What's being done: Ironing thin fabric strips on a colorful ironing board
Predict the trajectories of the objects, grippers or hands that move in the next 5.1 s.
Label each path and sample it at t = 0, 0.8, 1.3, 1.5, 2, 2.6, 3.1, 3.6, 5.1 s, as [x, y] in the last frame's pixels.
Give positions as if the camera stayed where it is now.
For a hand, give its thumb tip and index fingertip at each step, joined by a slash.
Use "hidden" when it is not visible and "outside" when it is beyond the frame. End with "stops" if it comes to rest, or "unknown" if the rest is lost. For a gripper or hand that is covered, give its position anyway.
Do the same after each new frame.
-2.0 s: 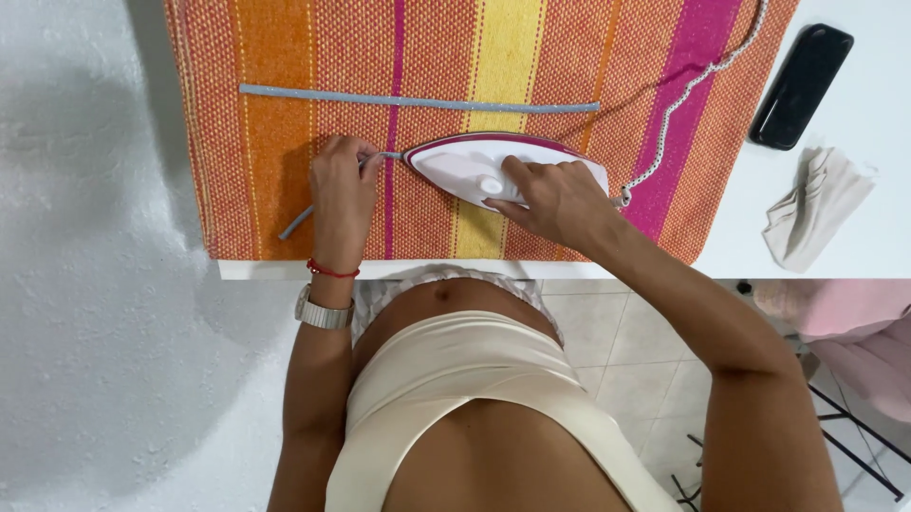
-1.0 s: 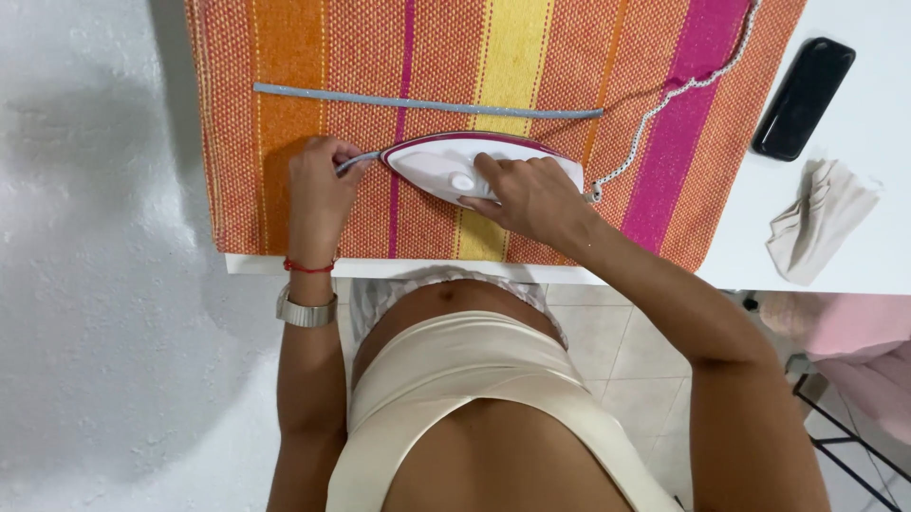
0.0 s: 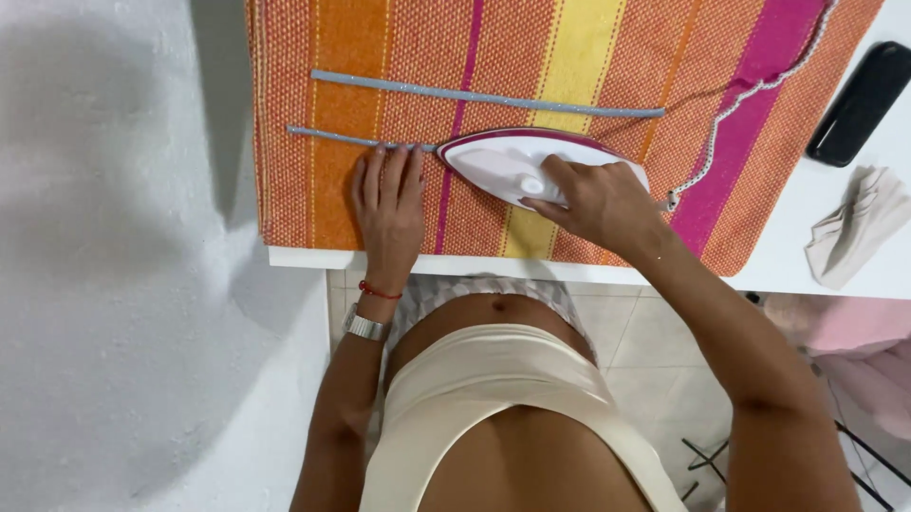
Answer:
white and magenta iron: [538, 169] [516, 168] [511, 165] [508, 167] [504, 165] [493, 165] [523, 172] [579, 190] [754, 179]
thin blue-gray fabric strip: [427, 146] [427, 146] [427, 146] [427, 146] [427, 146] [427, 146] [427, 146] [427, 146] [482, 150]
left hand: [421, 176]/[424, 151] [412, 181]/[414, 152] [410, 181]/[407, 147] [410, 181]/[403, 147] [408, 180]/[395, 146] [409, 181]/[390, 147] [409, 181]/[409, 147] [408, 178]/[418, 146] [500, 196]/[499, 152]
right hand: [534, 204]/[552, 178] [510, 205]/[530, 179] [506, 202]/[525, 177] [505, 201]/[524, 178] [499, 199]/[518, 174] [490, 197]/[506, 171] [517, 203]/[536, 178] [579, 215]/[603, 196] [605, 173]/[618, 167]

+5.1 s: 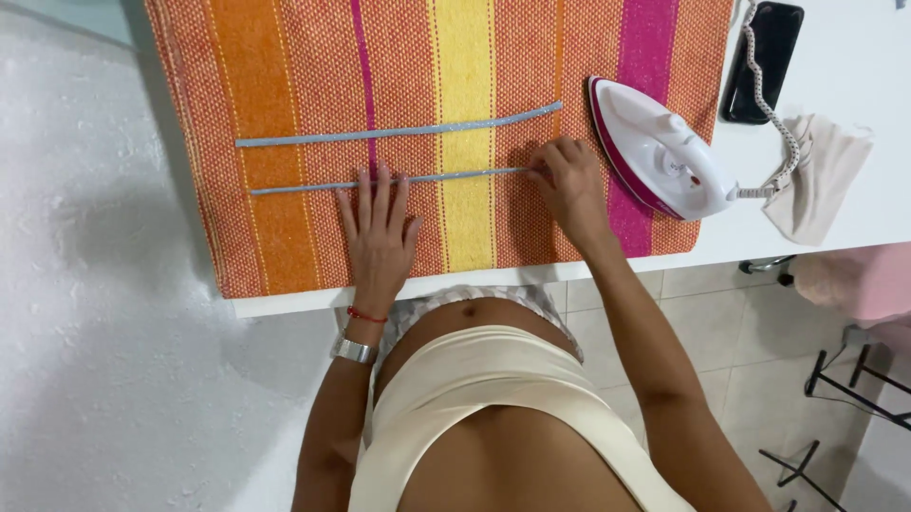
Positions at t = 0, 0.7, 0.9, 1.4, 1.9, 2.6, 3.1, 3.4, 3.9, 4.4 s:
white and magenta iron: [660, 151] [660, 151] [660, 151] [660, 151] [660, 151] [660, 151] [660, 151] [651, 151] [598, 160] [494, 188]
thin blue-gray fabric strip: [413, 179] [441, 171] stops
left hand: [422, 215]/[407, 175] [451, 212]/[431, 169] [430, 212]/[405, 175] [425, 221]/[410, 183] [416, 230]/[409, 192] [407, 226]/[408, 197] stops
right hand: [528, 176]/[534, 167] [454, 219]/[463, 169] [427, 228]/[426, 178] [411, 236]/[409, 185] [408, 228]/[402, 187] [407, 224]/[398, 190] [535, 159]/[539, 125] [663, 152]/[703, 146] [599, 190]/[628, 171] [497, 219]/[526, 196]

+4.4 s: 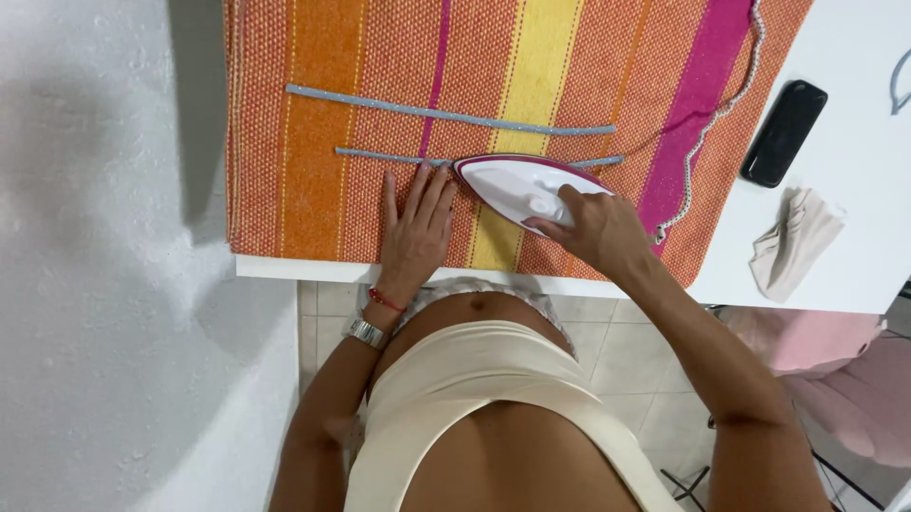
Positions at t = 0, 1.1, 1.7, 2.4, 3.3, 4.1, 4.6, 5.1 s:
white and magenta iron: [538, 195] [526, 192] [526, 192] [528, 191] [519, 185] [501, 192] [516, 230] [529, 233]
thin blue-gray fabric strip: [447, 162] [435, 165] [429, 172] [429, 171] [411, 173] [416, 173] [480, 173] [462, 212]
left hand: [452, 210]/[456, 183] [434, 169]/[426, 160] [435, 175]/[421, 174] [426, 173]/[421, 175] [380, 174]/[373, 174] [360, 178]/[354, 172] [421, 177]/[416, 174] [444, 210]/[447, 200]
right hand: [537, 226]/[568, 209] [531, 223]/[560, 205] [529, 226]/[558, 209] [530, 226]/[558, 209] [518, 221]/[545, 202] [493, 228]/[520, 209] [511, 262]/[532, 234] [463, 219]/[460, 199]

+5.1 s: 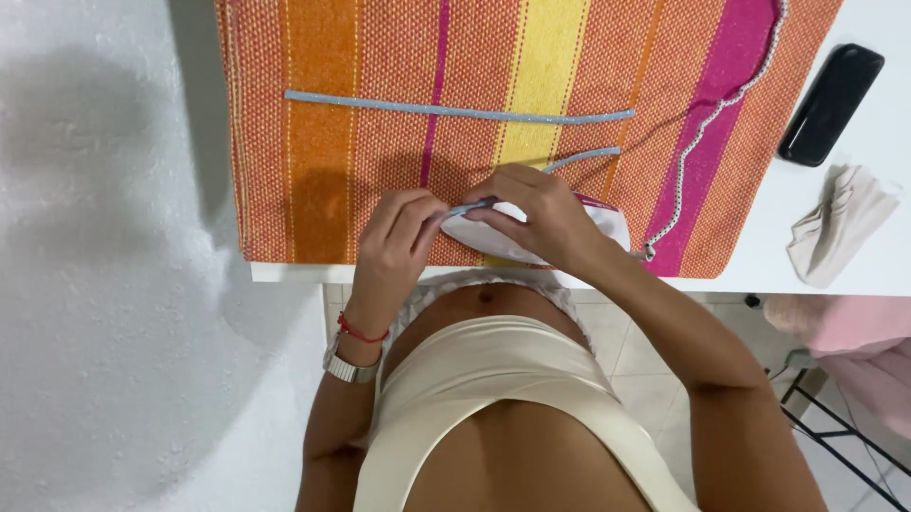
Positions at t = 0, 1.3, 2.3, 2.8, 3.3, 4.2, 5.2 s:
white and magenta iron: [535, 230] [535, 230] [535, 230] [535, 230] [535, 230] [526, 190] [519, 188]
thin blue-gray fabric strip: [473, 206] [477, 246] [474, 229] [478, 181] [493, 166] [427, 170] [416, 170]
left hand: [446, 214]/[448, 205] [460, 248]/[459, 244] [460, 240]/[439, 253] [417, 193]/[383, 192] [425, 174]/[399, 166] [425, 175]/[399, 160] [409, 178]/[401, 158]
right hand: [467, 222]/[462, 202] [485, 244]/[478, 241] [481, 238]/[483, 228] [547, 181]/[543, 170] [585, 169]/[594, 154] [516, 224]/[539, 202] [506, 223]/[526, 202]

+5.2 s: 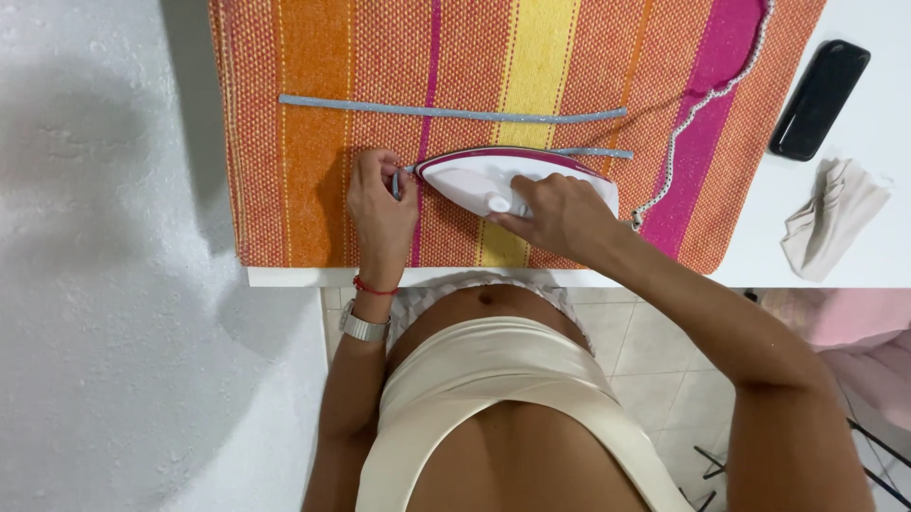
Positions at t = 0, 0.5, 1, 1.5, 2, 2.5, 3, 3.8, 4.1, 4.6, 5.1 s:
white and magenta iron: [512, 185] [504, 186] [498, 186] [495, 186] [496, 185] [496, 185] [498, 184] [479, 178] [479, 180] [468, 177] [459, 175]
thin blue-gray fabric strip: [410, 169] [401, 172] [391, 174] [389, 173] [392, 174] [391, 173] [391, 174] [370, 174] [369, 176] [355, 177] [347, 176]
left hand: [403, 177]/[395, 158] [395, 180]/[381, 162] [385, 185]/[368, 171] [376, 193]/[364, 186] [380, 198]/[378, 196] [380, 197]/[376, 192] [367, 193]/[362, 184] [345, 177]/[337, 183] [345, 180]/[335, 183] [337, 182]/[330, 183] [333, 181]/[327, 183]
right hand: [500, 220]/[521, 199] [493, 221]/[513, 201] [487, 220]/[507, 199] [483, 219]/[507, 199] [485, 219]/[508, 201] [484, 219]/[507, 200] [485, 217]/[506, 200] [466, 211]/[491, 192] [465, 213]/[489, 191] [450, 212]/[471, 188] [439, 211]/[458, 185]

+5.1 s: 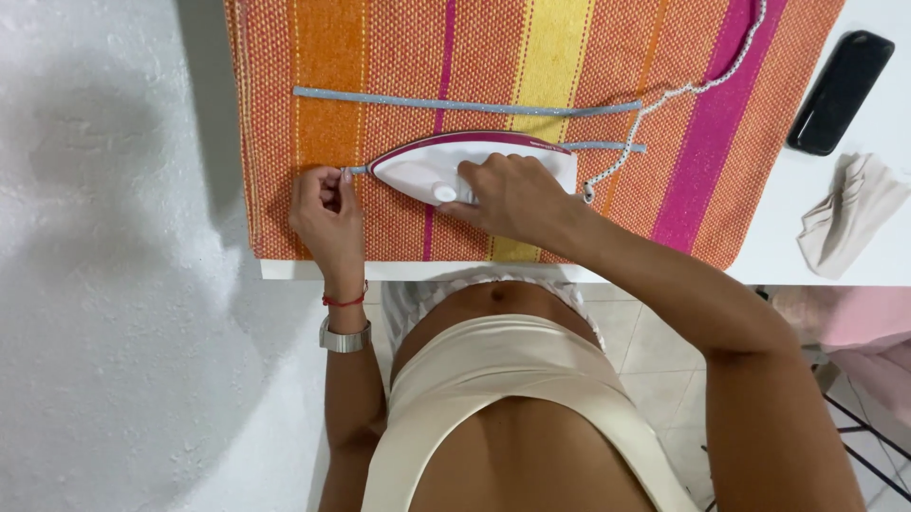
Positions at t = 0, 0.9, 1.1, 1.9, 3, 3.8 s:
white and magenta iron: [473, 169] [459, 171] [459, 172] [435, 172] stops
thin blue-gray fabric strip: [360, 169] [568, 149] [566, 147] [531, 154] stops
left hand: [345, 175]/[339, 177] [341, 176]/[338, 176] [338, 175]/[335, 175] [263, 162]/[247, 152] [271, 162]/[270, 153] [271, 161]/[271, 154]
right hand: [451, 206]/[470, 180] [437, 209]/[456, 181] [436, 208]/[456, 180] [411, 206]/[433, 178] [404, 207]/[424, 174] [404, 208]/[424, 177]

